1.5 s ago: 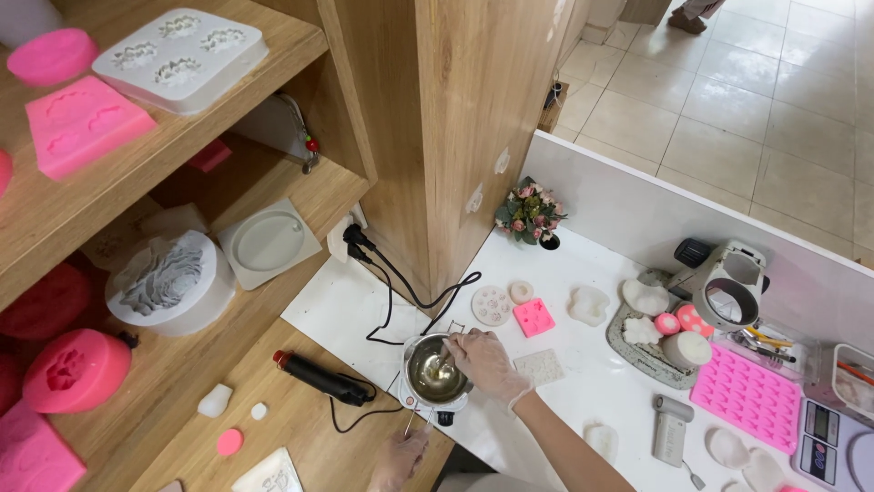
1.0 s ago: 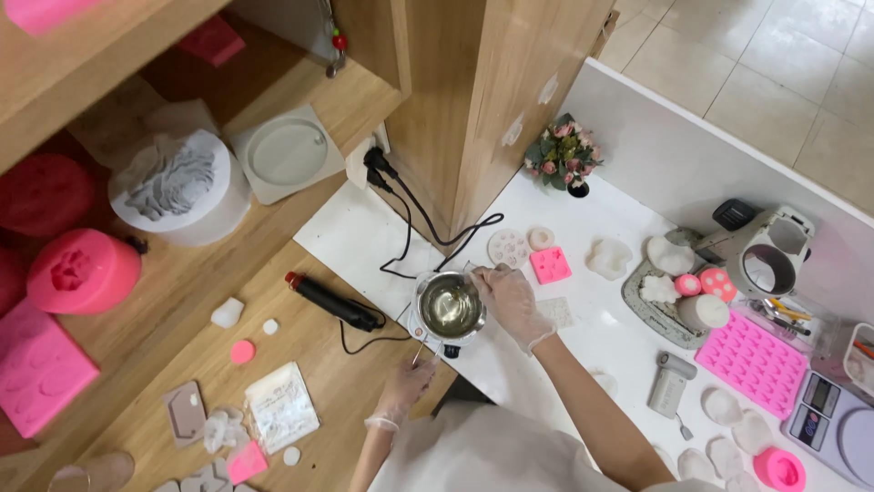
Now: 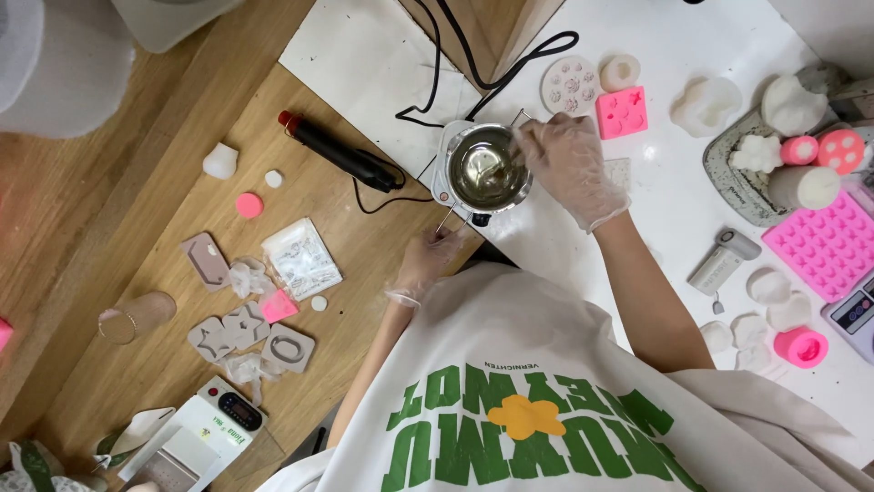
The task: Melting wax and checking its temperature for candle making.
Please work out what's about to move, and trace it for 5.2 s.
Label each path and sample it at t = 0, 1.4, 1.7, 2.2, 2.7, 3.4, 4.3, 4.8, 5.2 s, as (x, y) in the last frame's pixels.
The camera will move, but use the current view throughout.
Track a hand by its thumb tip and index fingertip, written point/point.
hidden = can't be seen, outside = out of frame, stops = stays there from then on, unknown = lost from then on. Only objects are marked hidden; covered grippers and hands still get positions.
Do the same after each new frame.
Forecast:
gold metal stirring spoon: (507, 164) (507, 181) (503, 174) (493, 165) (491, 155) (496, 156) (496, 161) (490, 162) (489, 148)
right hand: (514, 141)/(518, 142) (510, 160)/(514, 174) (516, 163)/(521, 173) (500, 152)/(507, 158) (500, 146)/(503, 153) (505, 142)/(505, 149) (506, 147)/(509, 149) (511, 139)/(516, 139) (493, 152)/(497, 151)

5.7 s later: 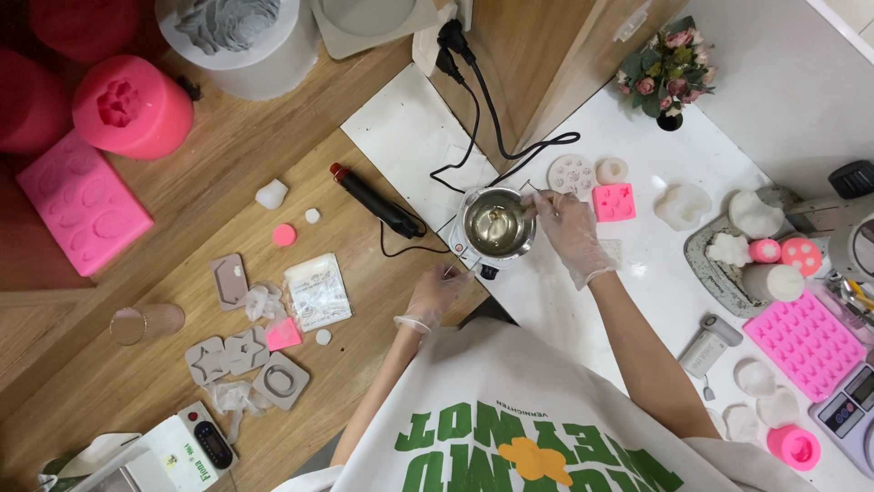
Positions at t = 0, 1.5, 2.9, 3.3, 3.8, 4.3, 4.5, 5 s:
gold metal stirring spoon: (518, 209) (530, 216) (531, 226) (529, 217) (528, 223) (528, 230) (525, 216) (519, 216)
right hand: (529, 201)/(524, 209) (538, 198)/(537, 207) (537, 209)/(541, 216) (535, 205)/(536, 215) (528, 205)/(530, 212) (535, 214)/(536, 222) (533, 212)/(535, 220) (536, 216)/(530, 205)

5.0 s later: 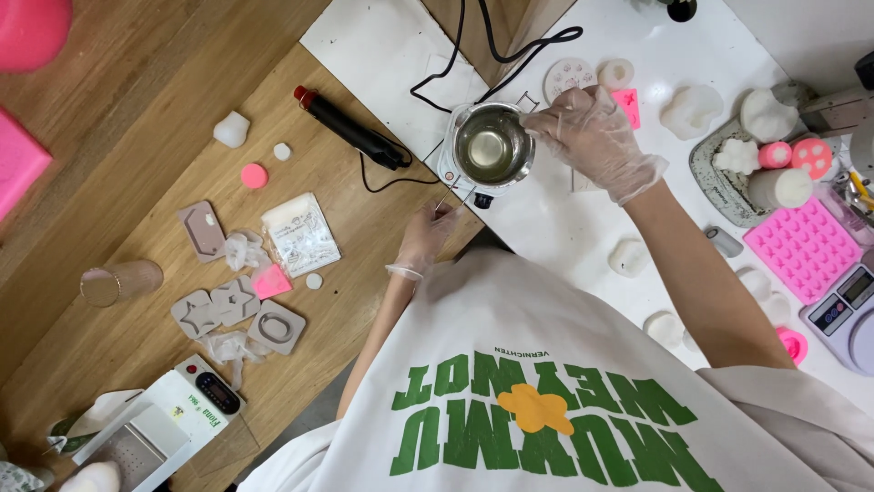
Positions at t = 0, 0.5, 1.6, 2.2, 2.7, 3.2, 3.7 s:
gold metal stirring spoon: (524, 123) (523, 141) (523, 149) (514, 147) (523, 143) stops
left hand: (460, 214)/(455, 217) (463, 216)/(457, 215) (467, 214)/(460, 216) (462, 214)/(454, 216) (416, 183)/(401, 189) (349, 137)/(388, 111) (312, 52)/outside
right hand: (537, 132)/(529, 119) (542, 143)/(537, 137) (553, 139)/(542, 137) (542, 142)/(544, 139) (635, 125)/(633, 126) (761, 132)/(731, 97) (796, 122)/(778, 48)

